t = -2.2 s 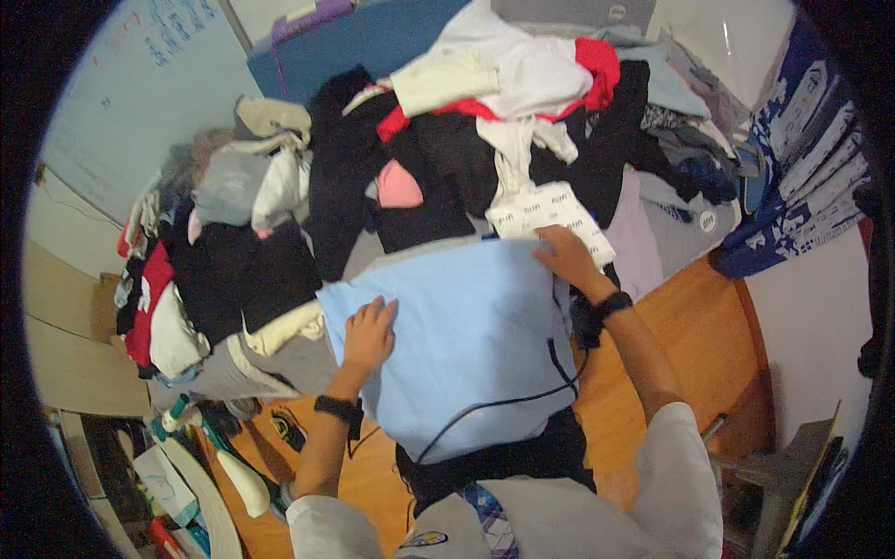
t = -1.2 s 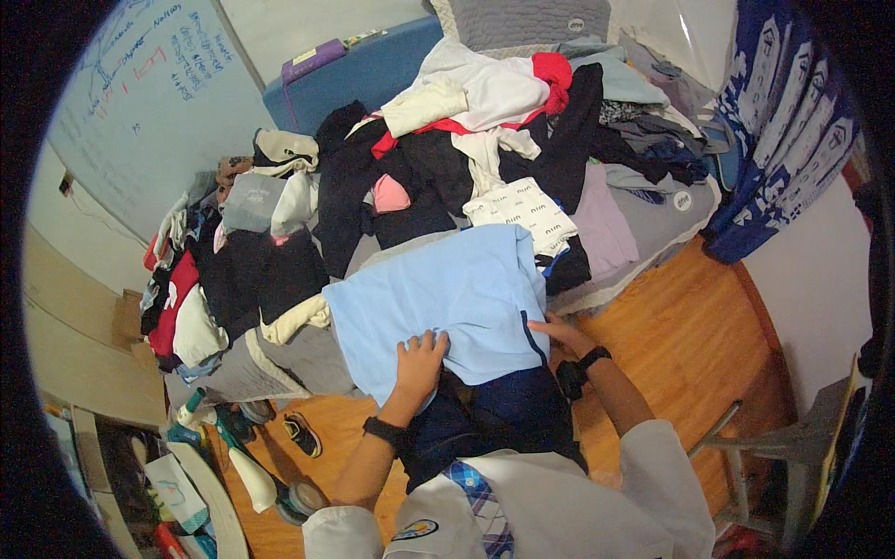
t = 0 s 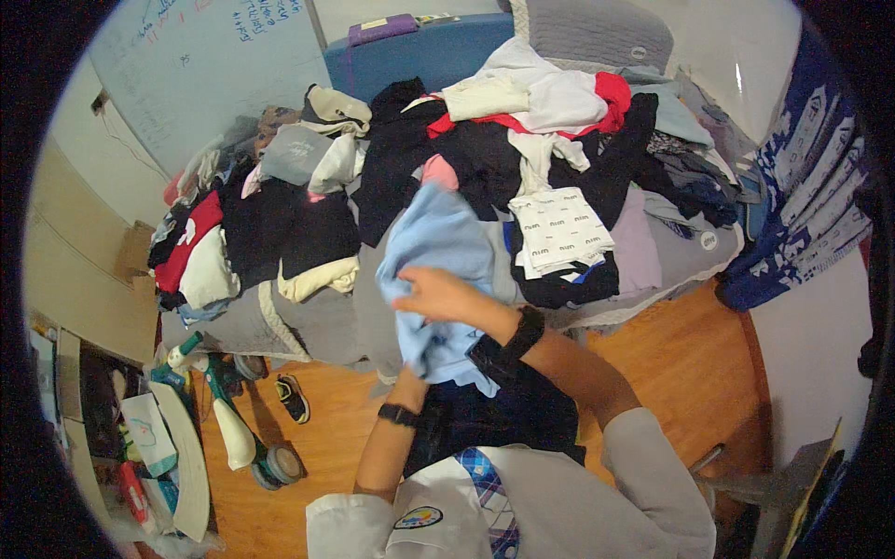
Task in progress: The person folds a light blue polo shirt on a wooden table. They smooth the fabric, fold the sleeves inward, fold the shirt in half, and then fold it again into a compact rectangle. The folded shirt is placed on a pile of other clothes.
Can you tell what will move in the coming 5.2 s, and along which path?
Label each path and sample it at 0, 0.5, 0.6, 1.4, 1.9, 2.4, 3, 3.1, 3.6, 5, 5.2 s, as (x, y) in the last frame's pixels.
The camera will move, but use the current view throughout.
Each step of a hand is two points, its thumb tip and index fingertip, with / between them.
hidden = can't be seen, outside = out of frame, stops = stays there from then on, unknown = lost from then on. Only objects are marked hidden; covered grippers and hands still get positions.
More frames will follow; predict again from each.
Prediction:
light blue polo shirt: (441, 273) (427, 311) (428, 313) (431, 310) (432, 300) (467, 307) (469, 304) (512, 304) (494, 315) (500, 261) (459, 215)
left hand: (421, 317)/(434, 303) (348, 333)/(373, 340) (361, 331)/(371, 336) (408, 360)/(410, 332) (403, 293)/(403, 283) (445, 342)/(427, 304) (539, 313)/(539, 302) (617, 337)/(619, 317) (454, 383)/(467, 354) (323, 219)/(334, 210) (348, 154)/(358, 165)
right hand: (404, 300)/(411, 273) (477, 335)/(484, 332) (478, 349)/(481, 325) (453, 362)/(450, 345) (438, 311)/(438, 302) (568, 362)/(576, 348) (563, 335)/(565, 315) (620, 332)/(605, 317) (610, 353)/(588, 353) (678, 185)/(663, 155) (561, 124)/(551, 97)

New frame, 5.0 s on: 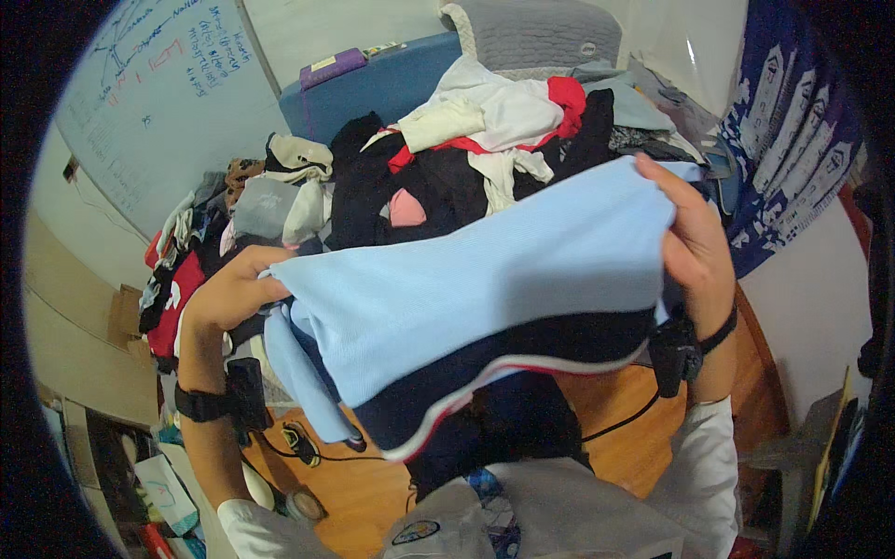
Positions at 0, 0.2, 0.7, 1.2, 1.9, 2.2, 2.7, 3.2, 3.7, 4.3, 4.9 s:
light blue polo shirt: (468, 300) (428, 251) (441, 279) (445, 279) (444, 286) (453, 283) (459, 299) (456, 305) (451, 303) (441, 298) (454, 307)
left hand: (295, 288)/(305, 274) (312, 209)/(325, 215) (372, 368)/(359, 371) (373, 355)/(372, 355) (312, 333)/(329, 339) (374, 414)/(380, 410) (347, 406)/(345, 398) (363, 442)/(348, 433) (376, 296)/(359, 275) (308, 260)/(314, 262) (403, 291)/(386, 266)
right hand: (635, 197)/(616, 168) (514, 146)/(500, 119) (560, 311)/(565, 303) (550, 324)/(550, 320) (591, 311)/(586, 300) (584, 357)/(577, 347) (603, 348)/(602, 336) (615, 337)/(622, 319) (490, 255)/(479, 218) (521, 203)/(528, 196) (470, 261)/(463, 241)

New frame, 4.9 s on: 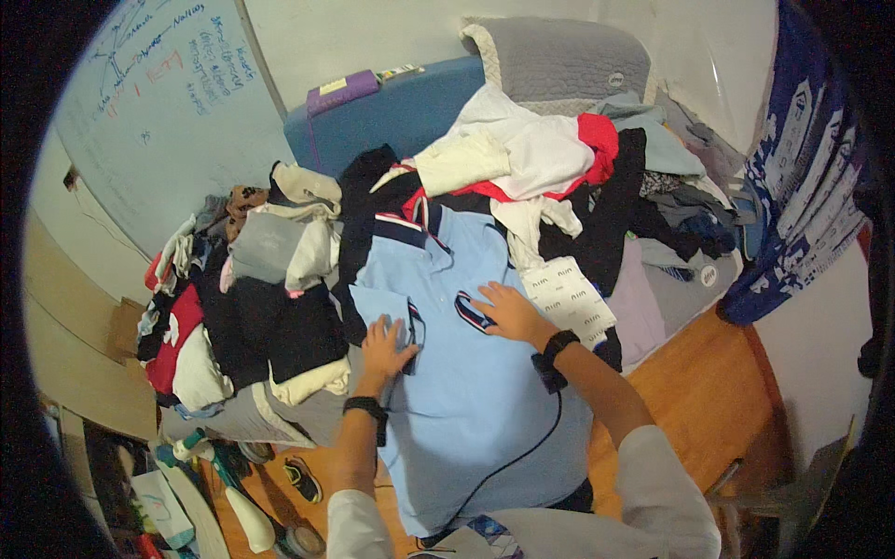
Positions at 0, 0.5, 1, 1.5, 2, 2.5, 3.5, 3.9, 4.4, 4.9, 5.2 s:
light blue polo shirt: (468, 366) (470, 363) (465, 371) (465, 360) (463, 366) (466, 368) (463, 383) (471, 381) (474, 388) (480, 400) (486, 397)
left hand: (415, 349)/(397, 321) (412, 353)/(390, 335) (416, 353)/(390, 338) (399, 260)/(390, 208) (407, 259)/(408, 251) (450, 281)/(458, 253) (397, 461)/(377, 447) (399, 491)/(400, 480) (400, 507)/(388, 495) (386, 515)/(382, 510) (394, 521)/(385, 509)
right hand: (489, 323)/(483, 302) (505, 313)/(506, 294) (494, 323)/(495, 301) (491, 324)/(494, 305) (490, 324)/(493, 305) (489, 323)/(493, 306) (543, 337)/(551, 325) (584, 446)/(582, 437) (584, 432)/(586, 421) (615, 443)/(626, 426) (622, 446)/(623, 434)

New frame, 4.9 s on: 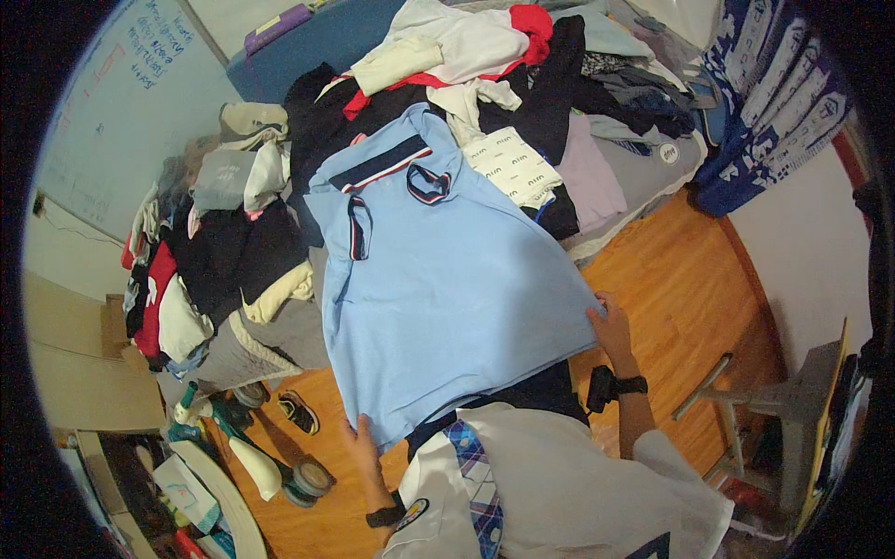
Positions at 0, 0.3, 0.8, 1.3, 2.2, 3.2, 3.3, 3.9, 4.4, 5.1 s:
light blue polo shirt: (441, 279) (444, 276) (426, 262) (388, 209) (392, 191) (392, 181) (392, 181) (392, 177) (374, 225) (393, 237)
left hand: (364, 415)/(360, 412) (373, 421)/(364, 410) (345, 378)/(340, 371) (279, 204)/(281, 218) (371, 288)/(364, 256) (327, 258)/(329, 251) (327, 258)/(329, 252) (309, 259)/(310, 250) (244, 287)/(249, 272) (284, 225)/(280, 205)
right hand: (586, 312)/(596, 295) (593, 314)/(592, 301) (560, 268)/(552, 255) (433, 115)/(449, 113) (486, 220)/(467, 193) (461, 212)/(455, 201) (463, 209)/(456, 198) (477, 170)/(470, 166) (479, 129)/(470, 119) (439, 138)/(430, 125)

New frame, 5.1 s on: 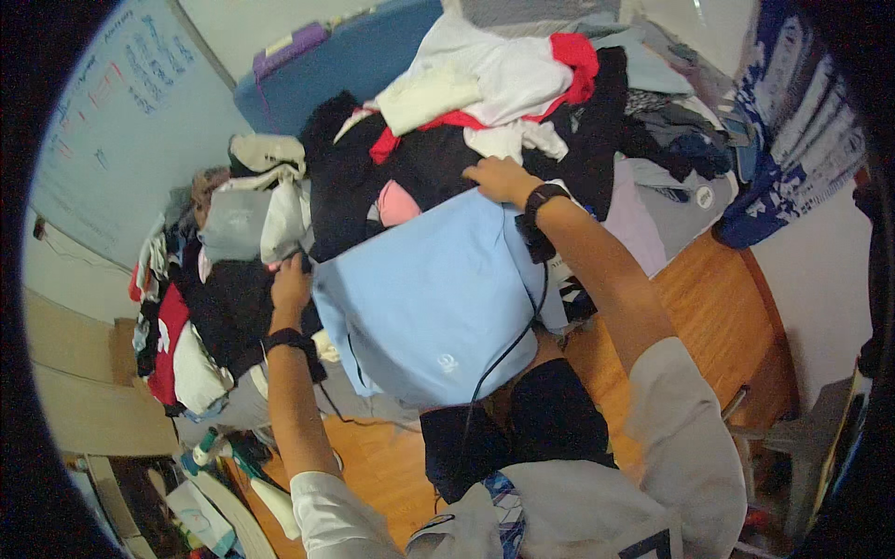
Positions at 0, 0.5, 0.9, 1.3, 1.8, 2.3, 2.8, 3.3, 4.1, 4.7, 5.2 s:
light blue polo shirt: (431, 300) (441, 301) (437, 300) (434, 307) (405, 266) (390, 231) (462, 326) (462, 328) (456, 335) (453, 335) (462, 345)
left hand: (307, 281)/(301, 258) (478, 394)/(465, 352) (339, 343)/(317, 323) (343, 301)/(325, 266) (286, 283)/(281, 257) (270, 379)/(264, 368) (407, 442)/(405, 429) (414, 301)/(407, 275) (436, 324)/(438, 313) (433, 338)/(437, 318) (438, 369)/(436, 364)
right hand: (482, 193)/(471, 175) (562, 314)/(566, 301) (545, 242)/(545, 230) (491, 222)/(486, 198) (494, 151)/(472, 136) (596, 182)/(586, 167) (579, 332)/(578, 327) (446, 245)/(439, 235) (438, 253)/(415, 249) (423, 269)/(398, 244) (465, 315)/(453, 318)

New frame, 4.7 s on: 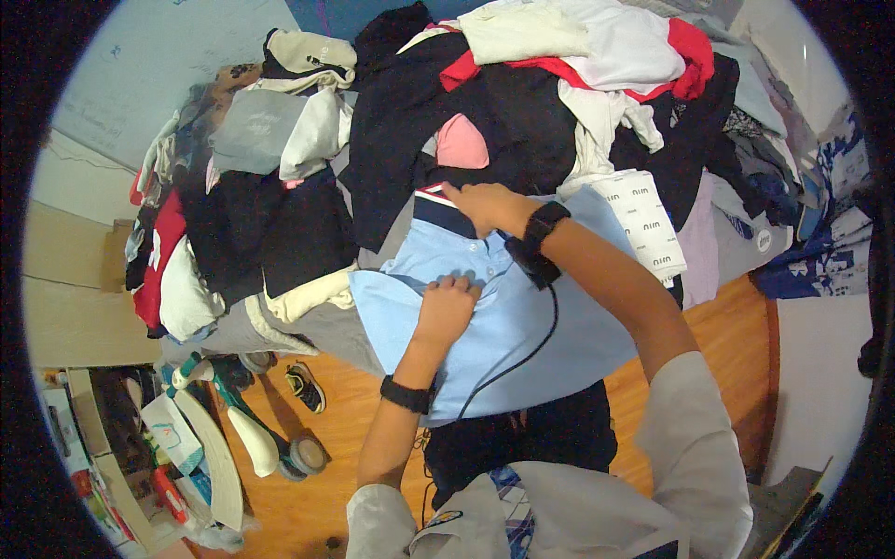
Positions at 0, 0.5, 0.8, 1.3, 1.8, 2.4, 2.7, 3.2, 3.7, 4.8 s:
light blue polo shirt: (489, 310) (500, 327) (503, 326) (501, 332) (501, 310) (502, 307) (498, 307) (500, 301) (500, 297) (492, 293)
left hand: (466, 307)/(475, 286) (468, 350)/(467, 344) (445, 351)/(446, 332) (390, 316)/(375, 310) (400, 266)/(385, 259) (482, 286)/(476, 248) (479, 286)/(475, 247) (488, 398)/(484, 360) (468, 381)/(475, 357) (376, 326)/(367, 322)
right hand: (473, 226)/(450, 189) (510, 293)/(496, 292) (539, 324)/(532, 312) (575, 263)/(571, 260) (554, 214)/(553, 204) (515, 274)/(503, 238) unknown

